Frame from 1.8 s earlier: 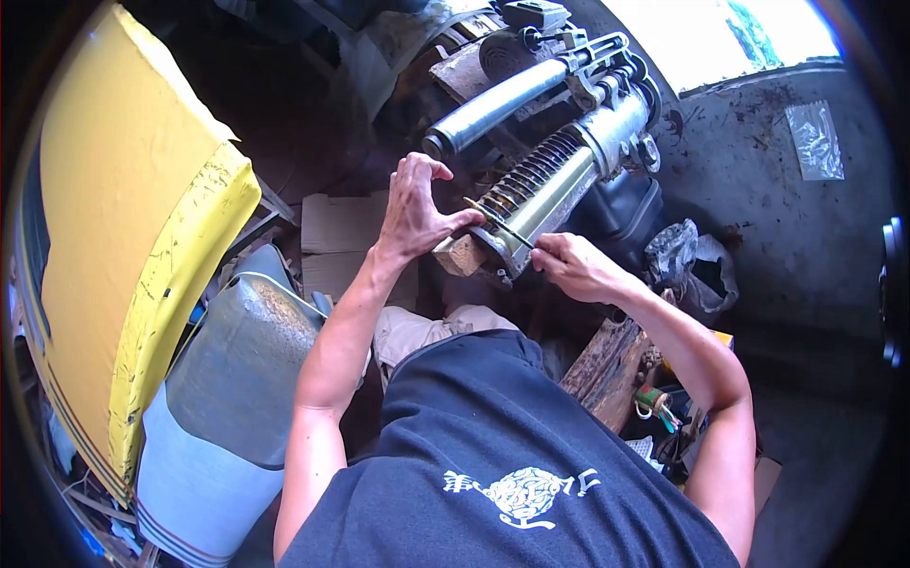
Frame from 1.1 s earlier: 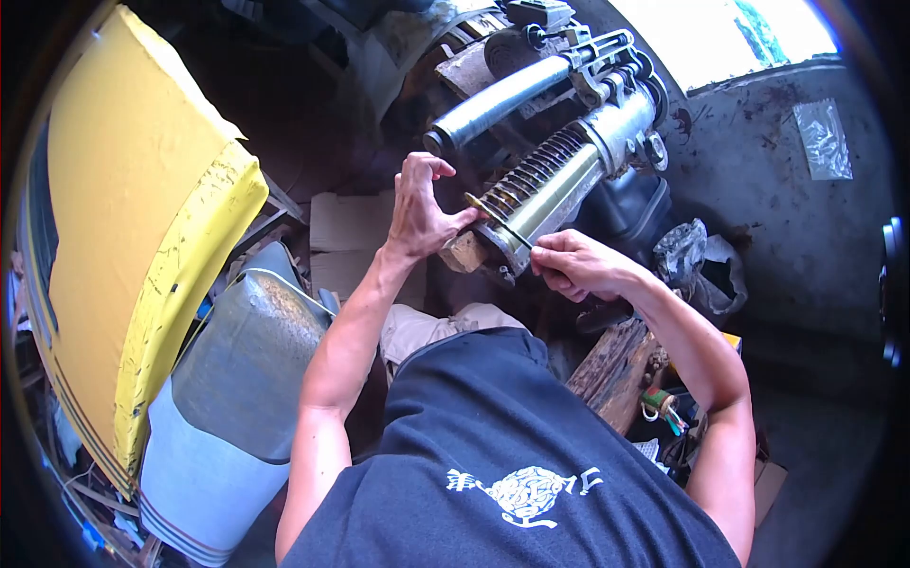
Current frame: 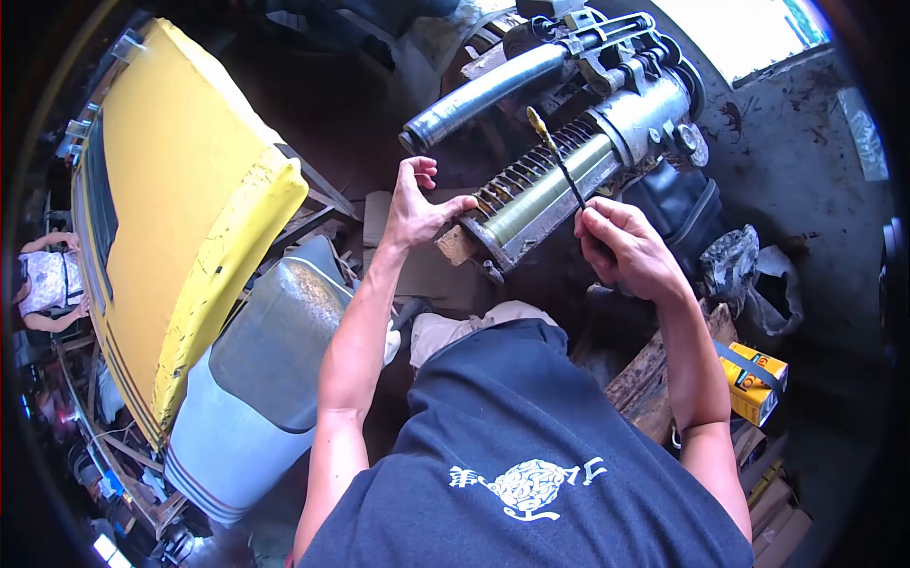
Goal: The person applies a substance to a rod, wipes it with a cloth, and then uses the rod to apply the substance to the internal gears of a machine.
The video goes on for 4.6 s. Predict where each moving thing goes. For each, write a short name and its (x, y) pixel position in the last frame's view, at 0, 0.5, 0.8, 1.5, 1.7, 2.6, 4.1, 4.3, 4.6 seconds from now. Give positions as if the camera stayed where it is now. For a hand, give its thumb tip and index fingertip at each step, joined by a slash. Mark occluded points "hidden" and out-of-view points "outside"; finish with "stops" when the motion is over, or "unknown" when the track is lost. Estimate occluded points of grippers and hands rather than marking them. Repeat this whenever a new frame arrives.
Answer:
thin dark rod with grease-coated tip: (560, 162) (580, 174) (543, 204) (503, 214) (507, 209) (487, 211) (496, 211) (492, 207) (489, 208)
left hand: (475, 205)/(431, 165) (467, 187)/(421, 160) (464, 187)/(422, 159) (468, 188)/(431, 158) (467, 186)/(444, 162) (426, 197)/(430, 167) (382, 258)/(364, 248) (366, 247)/(352, 237) (355, 230)/(344, 220)
right hand: (586, 210)/(582, 237) (602, 227)/(594, 251) (586, 235)/(585, 235) (544, 229)/(547, 228) (545, 218)/(550, 214) (535, 223)/(543, 231) (536, 223)/(530, 218) (534, 222)/(533, 217) (522, 220)/(526, 218)

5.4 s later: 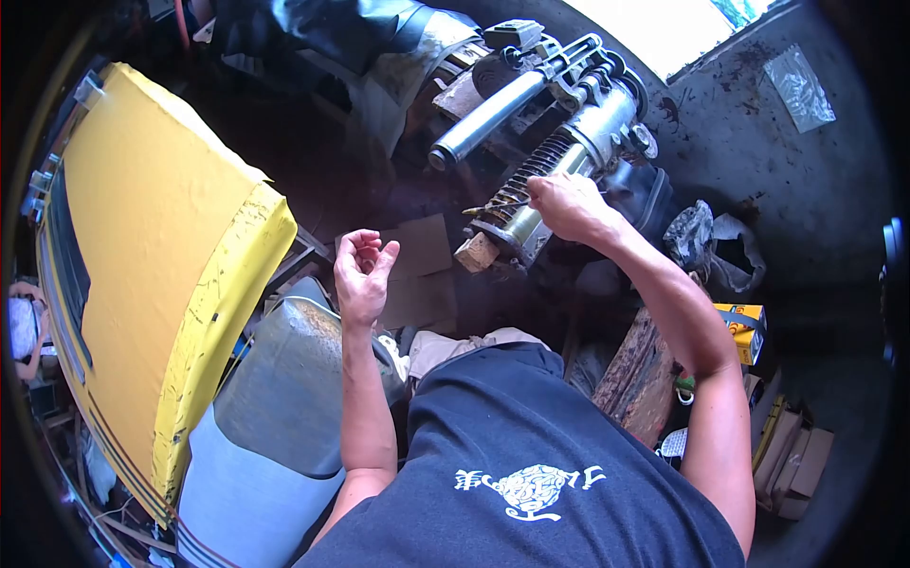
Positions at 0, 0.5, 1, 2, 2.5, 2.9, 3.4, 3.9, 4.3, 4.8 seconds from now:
right hand: (538, 203)/(541, 202) (550, 226)/(555, 226) (547, 201)/(548, 195) (539, 195)/(541, 189) (531, 201)/(538, 196) (533, 194)/(538, 195) (534, 203)/(540, 202) (533, 209)/(536, 206) (523, 208)/(529, 208) (535, 207)/(545, 205)

